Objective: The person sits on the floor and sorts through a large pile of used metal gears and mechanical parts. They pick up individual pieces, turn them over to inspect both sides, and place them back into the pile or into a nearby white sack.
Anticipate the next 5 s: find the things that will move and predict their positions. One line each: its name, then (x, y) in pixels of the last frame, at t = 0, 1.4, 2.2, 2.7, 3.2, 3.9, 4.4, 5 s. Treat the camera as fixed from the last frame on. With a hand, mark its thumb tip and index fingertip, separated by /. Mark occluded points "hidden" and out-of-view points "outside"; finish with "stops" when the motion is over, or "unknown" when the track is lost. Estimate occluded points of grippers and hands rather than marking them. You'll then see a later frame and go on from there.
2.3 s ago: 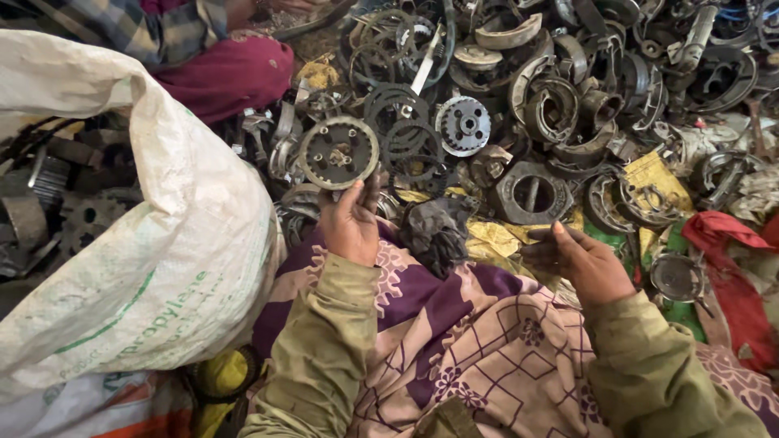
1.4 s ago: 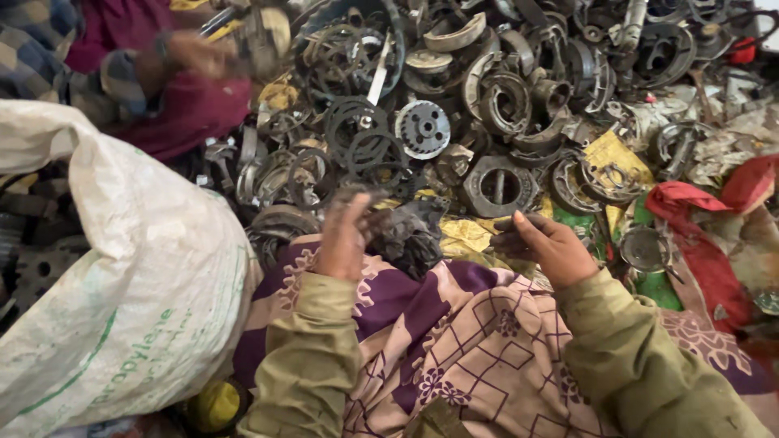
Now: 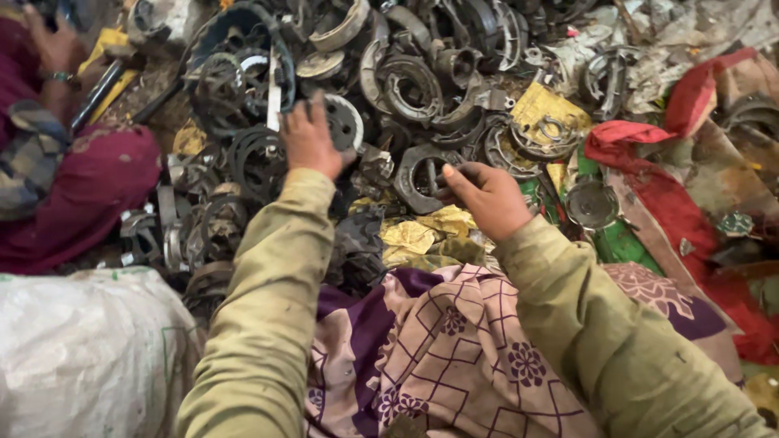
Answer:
toothed clutch hub with holes: (335, 124) (376, 249) (364, 244) (374, 251) (376, 246) (388, 252) (383, 246) (433, 177)
left hand: (354, 154)/(318, 89) (387, 297)/(357, 214) (327, 230)/(373, 219) (386, 287)/(355, 224) (372, 289)/(317, 225) (376, 292)/(334, 240) (373, 281)/(343, 232) (388, 265)/(370, 230)
right hand: (449, 173)/(442, 181) (402, 287)/(384, 198) (403, 258)/(396, 190) (406, 303)/(377, 195) (439, 230)/(407, 200) (456, 235)/(427, 222) (433, 233)/(416, 214) (452, 186)/(454, 169)

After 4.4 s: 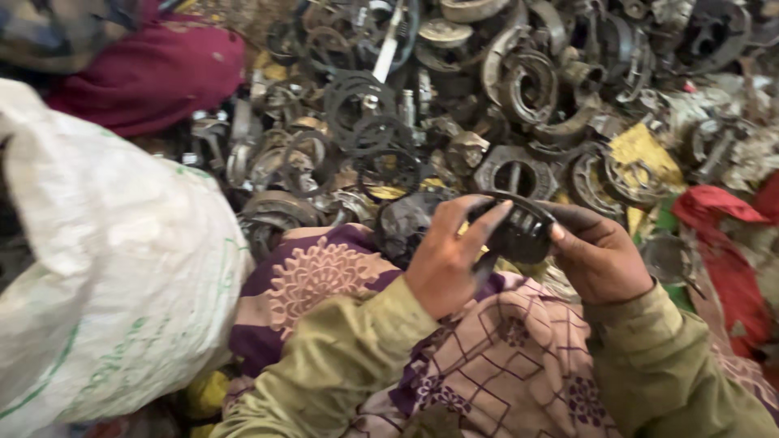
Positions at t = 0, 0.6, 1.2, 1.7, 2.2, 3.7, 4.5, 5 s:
toothed clutch hub with holes: (516, 229) (552, 178) (555, 188) (523, 216) (519, 224) (509, 229) (538, 183) (526, 178)
left hand: (499, 260)/(506, 203) (500, 249)/(493, 209) (501, 255)/(494, 226) (503, 262)/(495, 234) (503, 263)/(496, 232) (472, 212)/(483, 214) (502, 184)/(504, 183) (487, 172)/(492, 173)
right hand: (559, 233)/(540, 208) (571, 192)/(574, 177) (579, 183)/(575, 187) (542, 202)/(548, 204) (549, 199)/(556, 203) (570, 198)/(546, 217) (576, 189)/(577, 190) (549, 211)/(572, 193)

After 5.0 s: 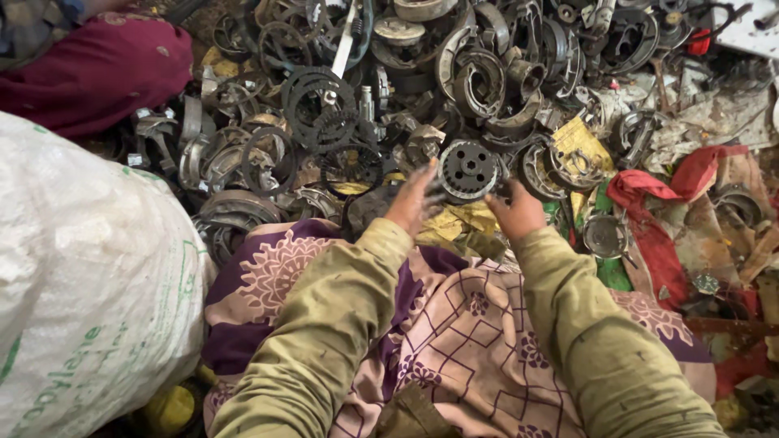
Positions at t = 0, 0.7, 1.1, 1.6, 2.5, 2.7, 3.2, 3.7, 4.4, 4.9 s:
dark greasy rag: (370, 209) (369, 224) (436, 235) (461, 240) (423, 196) (501, 234) (513, 260) (496, 242) (389, 212) (393, 202)
wooden-handled hammer: hidden hidden hidden hidden (587, 277) (587, 277) (587, 277) (587, 277) (551, 256) (554, 248)
left hand: (433, 164)/(436, 166) (376, 194)/(368, 183) (415, 245)/(426, 222) (406, 249)/(400, 210) (458, 221)/(460, 213) (502, 255)/(510, 235) (497, 293)/(512, 275) (527, 286)/(536, 239) (353, 169)/(376, 199) (359, 171)/(380, 168)
right hand: (488, 200)/(506, 183) (481, 213)/(510, 179) (441, 235)/(450, 208) (517, 169)/(516, 159) (534, 251)/(530, 215) (516, 242)/(508, 227) (516, 253)/(514, 240) (573, 240)/(499, 210) (558, 249)/(574, 240) (565, 268)/(582, 259)

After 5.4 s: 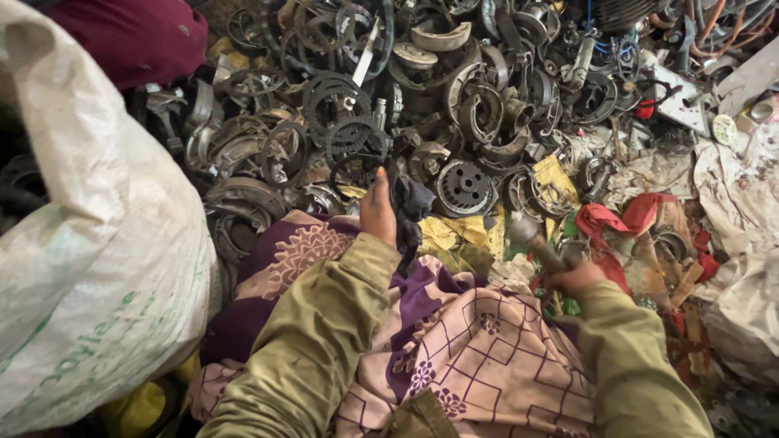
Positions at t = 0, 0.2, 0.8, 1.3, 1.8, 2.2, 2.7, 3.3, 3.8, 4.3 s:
toothed clutch hub with holes: (464, 187) (464, 187) (464, 187) (464, 187) (464, 187) (464, 187) (464, 187) (423, 259) (418, 252) (415, 219)
dark greasy rag: (410, 209) (420, 212) (430, 216) (421, 213) (418, 211) (415, 211) (414, 217) (399, 237) (395, 228) (416, 212)
wooden-handled hammer: (543, 251) (551, 212) (490, 206) (491, 208) (485, 205) (720, 222) (518, 214) (623, 209) (626, 193) (647, 190)
left hand: (380, 174)/(392, 196) (395, 175)/(407, 191) (409, 181)/(418, 192) (398, 177)/(408, 188) (397, 176)/(405, 187) (390, 178)/(401, 186) (392, 182)/(399, 195) (437, 272)/(437, 241) (435, 251)/(428, 223) (455, 241)/(414, 204)
right hand: (545, 280)/(553, 268) (544, 237)/(550, 234) (482, 229)/(490, 237) (485, 237)/(496, 239) (482, 234)/(492, 247) (542, 216)/(543, 231) (512, 225)/(530, 248) (606, 230)/(613, 238) (605, 214)/(598, 233) (616, 209)/(600, 231)

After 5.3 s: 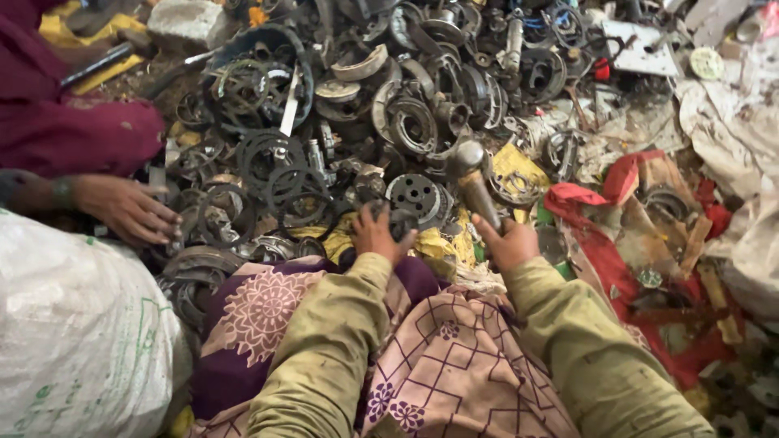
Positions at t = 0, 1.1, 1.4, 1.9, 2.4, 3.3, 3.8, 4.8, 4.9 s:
dark greasy rag: (396, 224) (387, 229) (390, 230) (397, 227) (392, 226) (357, 227) stops
wooden-handled hammer: (477, 195) (436, 210) (439, 209) (437, 221) (434, 220) (403, 209) (360, 185) (435, 218) (436, 219)
small round metal housing: (546, 241) (546, 241) (546, 241) (546, 241) (546, 241) (543, 214) (541, 196) (219, 139) (206, 140)
left hand: (415, 235)/(385, 206) (387, 228)/(381, 204) (384, 225)/(383, 209) (405, 233)/(384, 207) (400, 236)/(380, 207) (555, 234)/(571, 213) (555, 174)/(540, 180) (194, 154)/(218, 150) (226, 189)/(248, 185)
right hand: (474, 220)/(488, 236) (435, 233)/(455, 251) (437, 235)/(459, 252) (434, 261)/(455, 228) (435, 266)/(454, 231) (443, 273)/(462, 244) (455, 270)/(474, 241) (431, 259)/(454, 232) (433, 260)/(457, 229)

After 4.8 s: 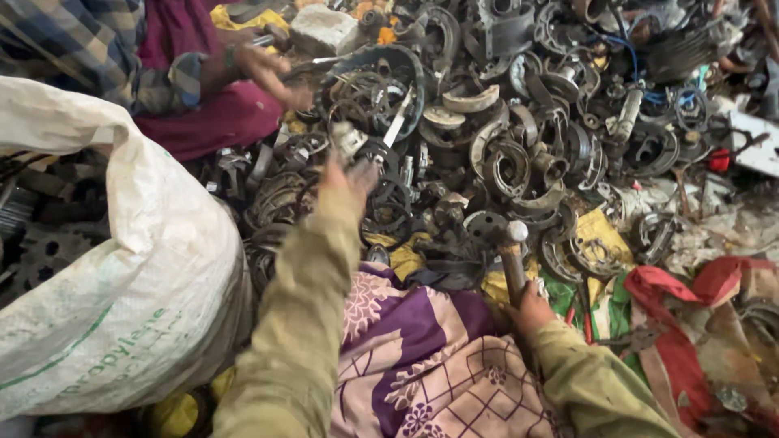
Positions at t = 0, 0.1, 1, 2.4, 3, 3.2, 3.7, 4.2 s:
toothed clutch hub with holes: (484, 229) (484, 229) (484, 229) (484, 229) (484, 229) (523, 251) (531, 240) (437, 256)
dark greasy rag: (447, 259) (447, 259) (459, 260) (462, 266) (436, 255) (436, 255) (436, 255) hidden
wooden-handled hammer: (514, 265) (515, 267) (517, 266) (694, 254) (554, 328) (535, 325) (545, 334) (554, 337)
left hand: (335, 153)/(351, 154) (349, 187)/(365, 189) (469, 281)/(478, 256) (472, 285)/(478, 260) (501, 278)/(502, 243) (523, 267)/(520, 217) (535, 269)/(512, 205) (409, 244)/(433, 241)
right hand: (500, 304)/(530, 284) (502, 305)/(533, 282) (510, 299)/(528, 301) (672, 270)/(649, 285) (551, 314)/(542, 304) (528, 318)/(529, 315) (522, 324)/(550, 294) (515, 329)/(536, 303)

